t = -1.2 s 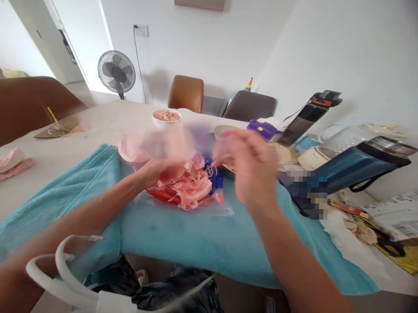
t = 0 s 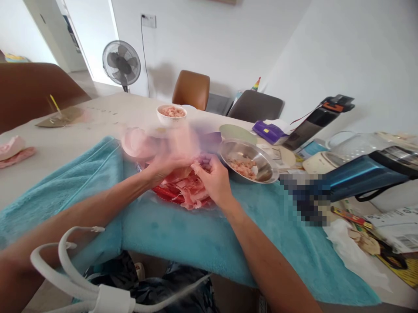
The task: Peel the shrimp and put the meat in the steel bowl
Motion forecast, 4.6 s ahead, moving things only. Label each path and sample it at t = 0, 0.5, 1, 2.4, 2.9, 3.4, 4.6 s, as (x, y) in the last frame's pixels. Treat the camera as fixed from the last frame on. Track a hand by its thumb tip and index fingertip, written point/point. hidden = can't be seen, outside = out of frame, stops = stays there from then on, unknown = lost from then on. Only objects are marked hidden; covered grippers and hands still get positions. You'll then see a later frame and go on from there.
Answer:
left hand: (195, 160)/(193, 163) (194, 161)/(192, 165) (194, 160)/(192, 163) (191, 157)/(184, 165) (192, 157)/(184, 165) (189, 155)/(183, 160) (194, 164)/(190, 166)

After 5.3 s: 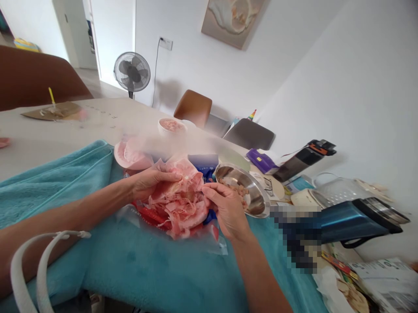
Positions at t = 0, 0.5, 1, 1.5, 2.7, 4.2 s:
left hand: (183, 178)/(178, 179) (185, 179)/(175, 184) (184, 179)/(179, 181) (188, 188)/(189, 189) (189, 191)/(190, 192) (185, 187)/(185, 184)

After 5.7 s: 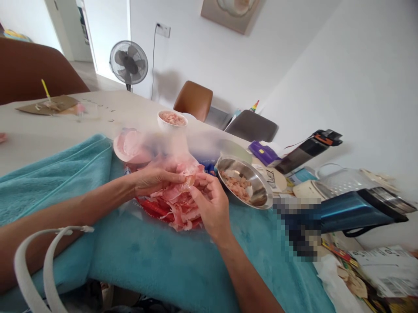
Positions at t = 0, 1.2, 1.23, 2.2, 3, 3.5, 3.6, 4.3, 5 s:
left hand: (188, 179)/(192, 172) (190, 200)/(189, 192) (189, 199)/(190, 192) (180, 185)/(193, 181) (193, 190)/(198, 182) (191, 191)/(189, 184) (191, 192)/(187, 185) (191, 185)/(195, 182) (183, 166)/(186, 163)
right hand: (192, 185)/(194, 177) (201, 180)/(198, 187) (201, 180)/(198, 188) (195, 188)/(188, 193) (199, 180)/(197, 186) (197, 192)/(194, 194) (198, 193)/(196, 195) (200, 185)/(205, 192) (220, 176)/(219, 188)

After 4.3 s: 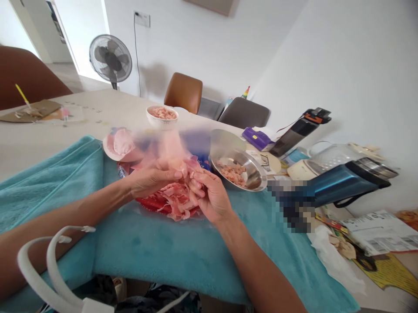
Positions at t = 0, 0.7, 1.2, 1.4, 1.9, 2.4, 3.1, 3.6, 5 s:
left hand: (183, 176)/(187, 172) (174, 158)/(177, 155) (177, 167)/(179, 171) (178, 171)/(180, 176) (183, 180)/(185, 174) (184, 185)/(185, 178) (185, 182)/(180, 180) (179, 166)/(172, 165) (182, 172)/(192, 157)
right hand: (193, 174)/(198, 180) (211, 164)/(212, 176) (197, 172)/(193, 169) (187, 177)/(185, 162) (187, 177)/(185, 181) (189, 176)/(189, 185) (186, 179)/(188, 188) (199, 172)/(196, 175) (197, 171)/(192, 172)

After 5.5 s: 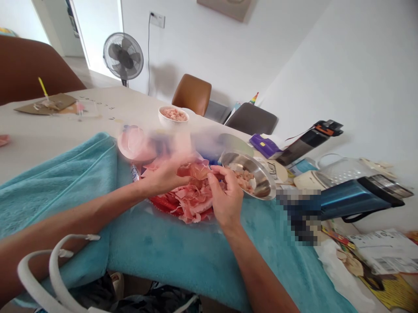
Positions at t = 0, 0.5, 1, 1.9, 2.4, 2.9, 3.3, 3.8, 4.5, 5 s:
left hand: (195, 178)/(207, 157) (192, 182)/(207, 161) (192, 183)/(206, 163) (193, 185)/(203, 165) (189, 185)/(206, 159) (189, 186)/(204, 167) (189, 185)/(205, 162) (192, 184)/(203, 167) (190, 160)/(200, 153) (192, 164)/(197, 141)
right hand: (211, 175)/(208, 169) (203, 176)/(201, 169) (222, 169)/(217, 171) unknown

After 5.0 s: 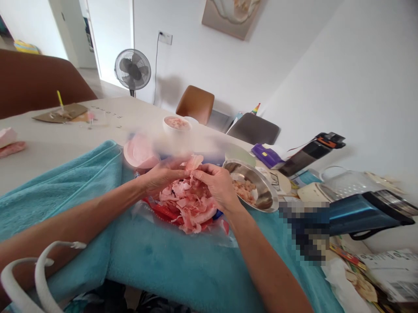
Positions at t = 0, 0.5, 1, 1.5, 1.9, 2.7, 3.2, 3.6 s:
left hand: (193, 174)/(198, 152) (198, 179)/(204, 165) (193, 175)/(191, 177) (188, 177)/(185, 177) (189, 177)/(187, 173) (196, 172)/(201, 174) (195, 169)/(194, 175) (199, 177)/(190, 186)
right hand: (191, 170)/(193, 172) (196, 176)/(195, 177) (195, 178)/(196, 181) (202, 179)/(205, 180) (193, 172)/(195, 178) (201, 174)/(195, 174) (196, 175)/(194, 178) (207, 167)/(202, 167)

